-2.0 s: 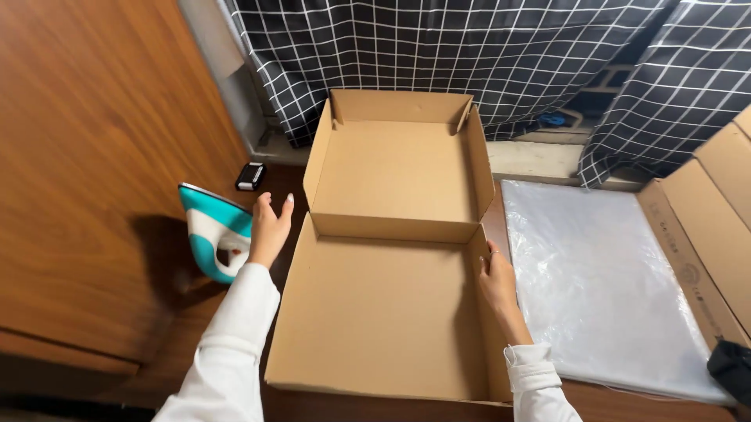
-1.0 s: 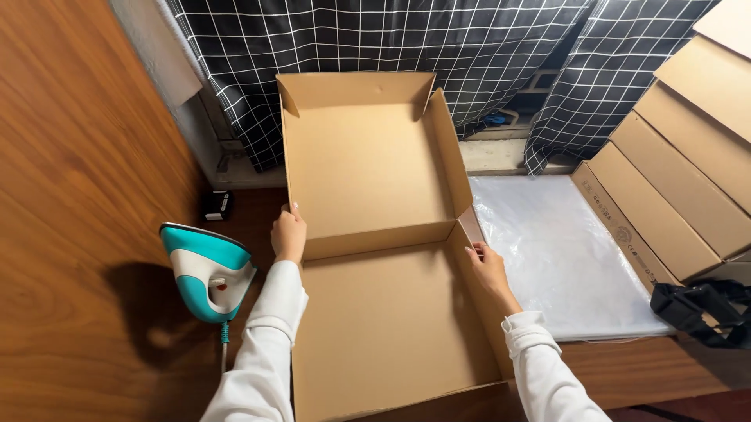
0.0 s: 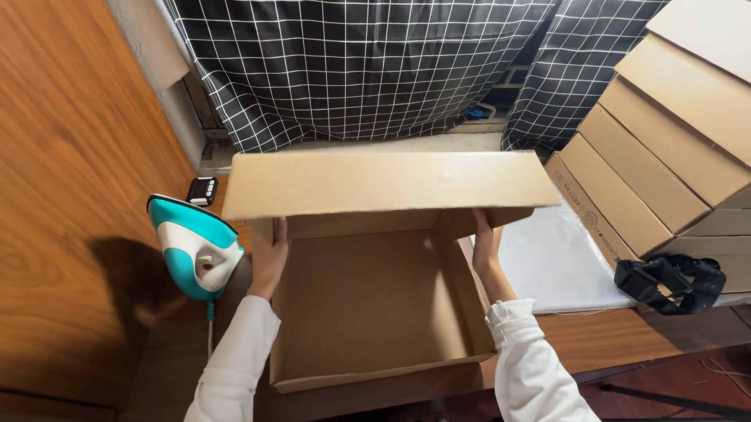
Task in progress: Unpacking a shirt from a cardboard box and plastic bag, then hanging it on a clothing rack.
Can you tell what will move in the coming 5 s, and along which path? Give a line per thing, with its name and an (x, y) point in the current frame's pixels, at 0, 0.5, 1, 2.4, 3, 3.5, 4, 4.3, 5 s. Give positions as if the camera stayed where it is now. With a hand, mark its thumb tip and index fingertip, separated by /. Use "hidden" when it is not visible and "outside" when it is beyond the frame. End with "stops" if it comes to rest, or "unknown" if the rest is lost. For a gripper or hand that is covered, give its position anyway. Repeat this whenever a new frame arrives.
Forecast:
brown cardboard mailer box: (378, 252) (379, 270) (372, 269) (378, 299) (375, 296) (374, 281) (379, 282) (377, 282) (389, 329)
left hand: (283, 221)/(273, 212) (278, 224)/(218, 181) (206, 232)/(248, 240) (296, 361)/(303, 348) (320, 372)/(310, 344) (330, 375)/(312, 340) (286, 362)/(247, 343) (290, 336)/(282, 336) outside/(281, 408)
right hand: (472, 195)/(491, 183) (525, 226)/(542, 199) (569, 279)/(514, 260) (494, 338)/(481, 327) (466, 354)/(462, 338) (437, 356)/(456, 320) (494, 335)/(505, 318) (487, 319)/(480, 324) (513, 408)/(498, 385)

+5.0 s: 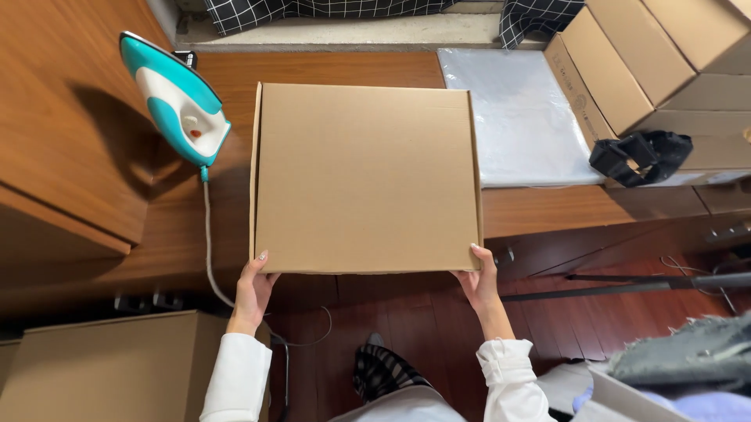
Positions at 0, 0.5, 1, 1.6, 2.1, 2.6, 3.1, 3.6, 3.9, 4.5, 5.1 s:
brown cardboard mailer box: (366, 178) (312, 254) outside outside outside outside outside outside outside outside outside
left hand: (265, 251)/(273, 241) (188, 410)/(194, 378) outside outside outside outside outside outside outside outside outside
right hand: (471, 245)/(462, 233) (466, 347)/(455, 321) (314, 393)/(287, 367) (126, 398)/(108, 393) (31, 396)/(49, 379) outside/(16, 379) (55, 386)/(89, 337) (63, 392)/(97, 343) (104, 375)/(124, 335) (100, 381)/(118, 336) (88, 379)/(109, 336)

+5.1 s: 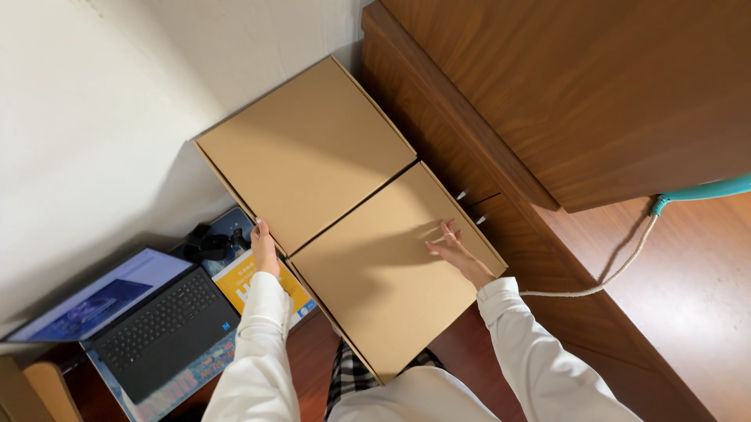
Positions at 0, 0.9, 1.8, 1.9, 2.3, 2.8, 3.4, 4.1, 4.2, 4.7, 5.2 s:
brown cardboard mailer box: (307, 152) (289, 123) stops
brown cardboard mailer box: (397, 270) (379, 256) (385, 263) (389, 263) (417, 250) (501, 279) (596, 325) (648, 300) (655, 294) (700, 252) (701, 256)
left hand: (261, 218)/(257, 227) (326, 308)/(327, 307) (321, 322)/(326, 332) (323, 323)/(326, 334) (331, 321)/(332, 333) (460, 320)/(442, 328) (648, 336)/(608, 334) outside/(749, 301) outside/(744, 284) (734, 247)/(712, 242) (705, 275)/(708, 266)
right hand: (424, 244)/(442, 223) (490, 245)/(488, 247) (510, 266)/(512, 271) (523, 281)/(524, 287) (597, 354)/(591, 359) outside outside outside outside outside outside

